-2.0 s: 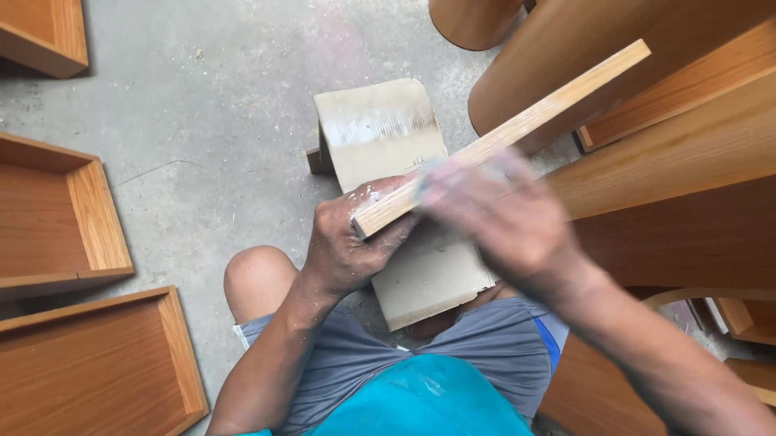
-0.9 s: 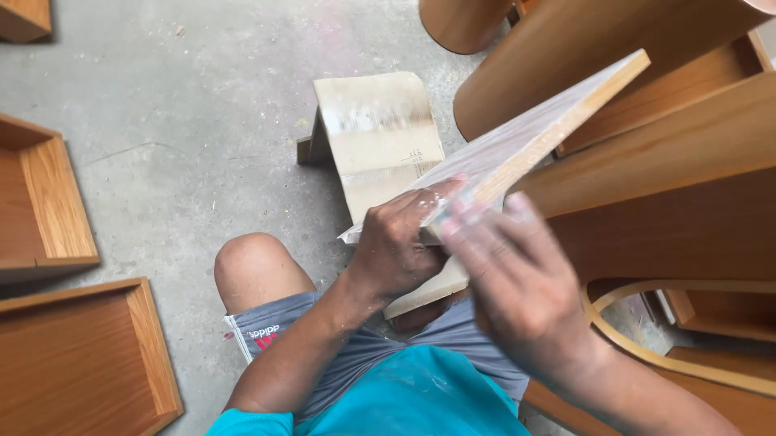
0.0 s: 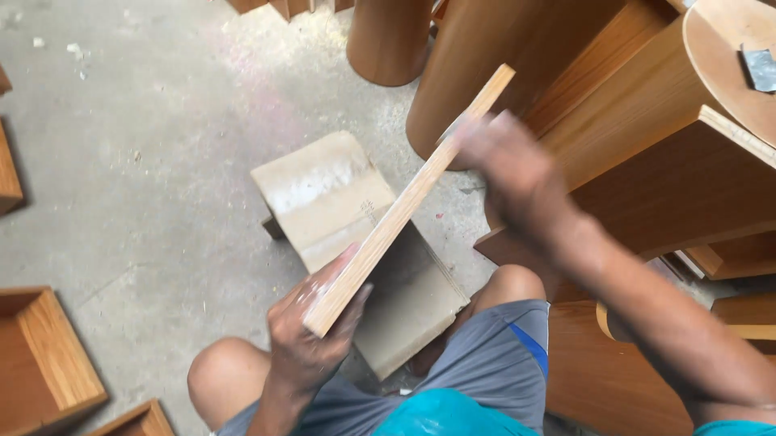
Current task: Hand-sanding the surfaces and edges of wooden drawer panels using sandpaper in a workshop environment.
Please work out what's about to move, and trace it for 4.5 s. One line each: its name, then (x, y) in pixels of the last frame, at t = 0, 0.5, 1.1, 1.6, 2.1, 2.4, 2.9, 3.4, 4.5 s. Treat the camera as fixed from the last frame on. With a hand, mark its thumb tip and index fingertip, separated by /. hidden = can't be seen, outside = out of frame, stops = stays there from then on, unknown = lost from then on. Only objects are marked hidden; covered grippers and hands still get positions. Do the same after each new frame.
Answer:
flat wooden drawer panel: (406, 208) (403, 197) (390, 203) (402, 190) (398, 195) (399, 198) (398, 193) (384, 188) (361, 200)
small blue-grey sandpaper piece: (453, 128) (499, 61) (485, 64) (282, 308) (357, 225) (463, 87) (524, 35) (267, 307) (428, 80)
left hand: (368, 289)/(349, 254) (359, 280)/(342, 251) (347, 285)/(329, 247) (330, 304)/(330, 298) (346, 290)/(331, 259) (350, 280)/(332, 251) (342, 276)/(321, 250) (327, 286)/(330, 277) (309, 275)/(301, 264)
right hand: (489, 146)/(461, 133) (525, 92)/(495, 75) (523, 91)/(490, 73) (336, 321)/(300, 306) (408, 239)/(366, 236) (493, 104)/(463, 98) (547, 65)/(515, 41) (338, 301)/(290, 304) (436, 125)/(428, 92)

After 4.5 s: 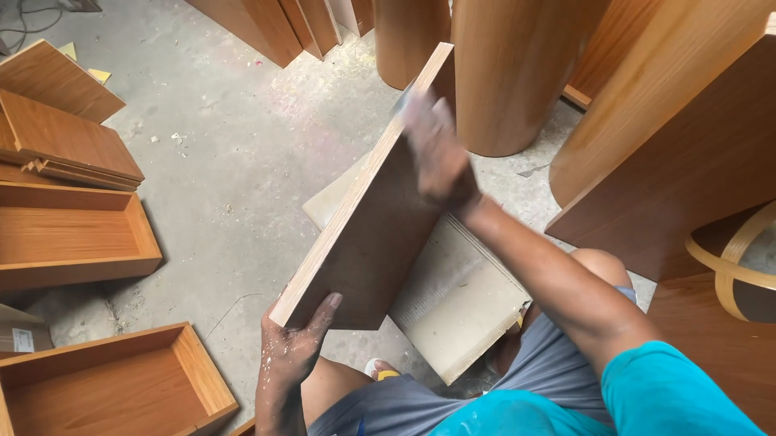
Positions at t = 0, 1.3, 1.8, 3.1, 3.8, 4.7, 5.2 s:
flat wooden drawer panel: (376, 224) (342, 234) (357, 215) (365, 236) (404, 193) (387, 178) (379, 201)
small blue-grey sandpaper piece: (406, 103) (346, 174) (370, 123) (316, 231) (497, 136) (502, 89) (522, 93)
left hand: (339, 301)/(332, 291) (317, 294)/(320, 279) (336, 283)/(319, 260) (337, 287)/(314, 274) (415, 149)/(364, 159) (327, 253)/(315, 247) (336, 279)/(315, 268)
right hand: (428, 140)/(407, 115) (378, 208)/(346, 190) (404, 127)/(373, 116) (356, 220)/(317, 230) (508, 135)/(504, 123) (508, 93)/(494, 90) (522, 91)/(522, 77)

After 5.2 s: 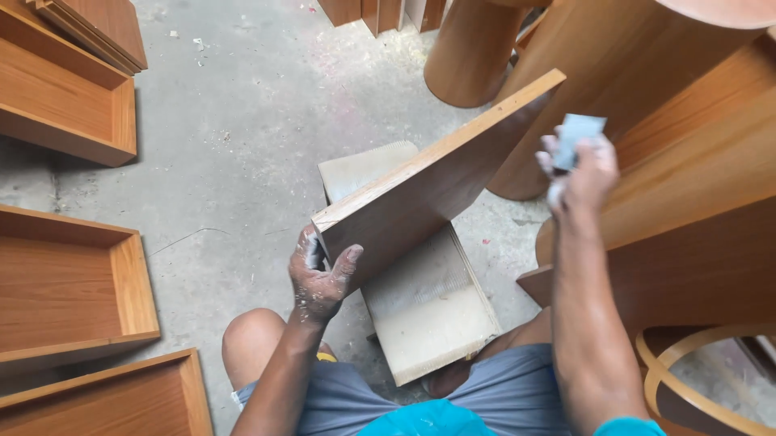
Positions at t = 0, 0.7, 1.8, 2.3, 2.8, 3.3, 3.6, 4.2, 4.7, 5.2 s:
flat wooden drawer panel: (430, 182) (438, 185) (460, 204) (458, 205) (461, 206) (461, 206) (460, 205) (460, 207) (464, 184) (461, 254)
small blue-grey sandpaper piece: (578, 140) (515, 100) (583, 167) (574, 175) (574, 178) (572, 178) (567, 179) (568, 179) (562, 176) (572, 288)
left hand: (359, 239)/(341, 220) (377, 243)/(366, 213) (405, 276)/(393, 242) (407, 276)/(393, 244) (405, 275)/(394, 245) (406, 274)/(394, 245) (405, 275)/(394, 245) (402, 276)/(391, 245) (401, 259)/(387, 224) (434, 350)/(461, 329)
right hand: (580, 139)/(584, 127) (543, 134)/(506, 114) (549, 131)/(539, 126) (536, 142)/(528, 141) (534, 147)/(528, 138) (535, 145)/(528, 141) (536, 143)/(529, 140) (536, 143)/(529, 138) (538, 136)/(528, 117) (577, 234)/(582, 203)

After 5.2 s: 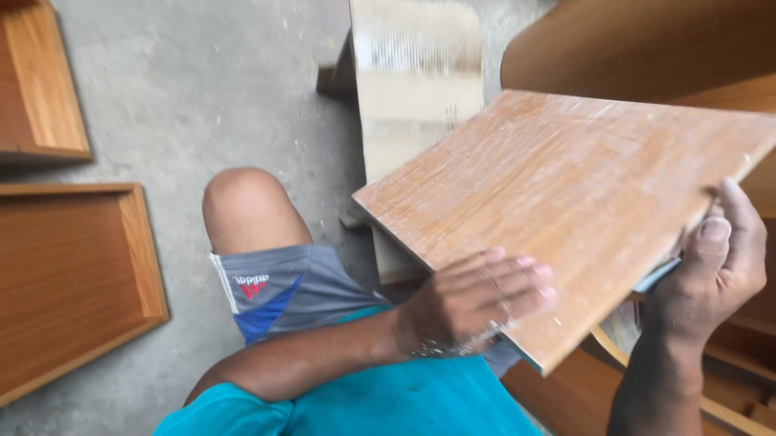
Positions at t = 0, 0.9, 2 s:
flat wooden drawer panel: (558, 200) (559, 226) (663, 126)
small blue-grey sandpaper piece: (658, 274) (659, 297) (693, 139)
left hand: (511, 308)/(547, 293) (510, 341)/(558, 330) (563, 141)/(561, 95)
right hand: (713, 223)/(723, 185) (694, 241)/(682, 265) outside/(762, 23)

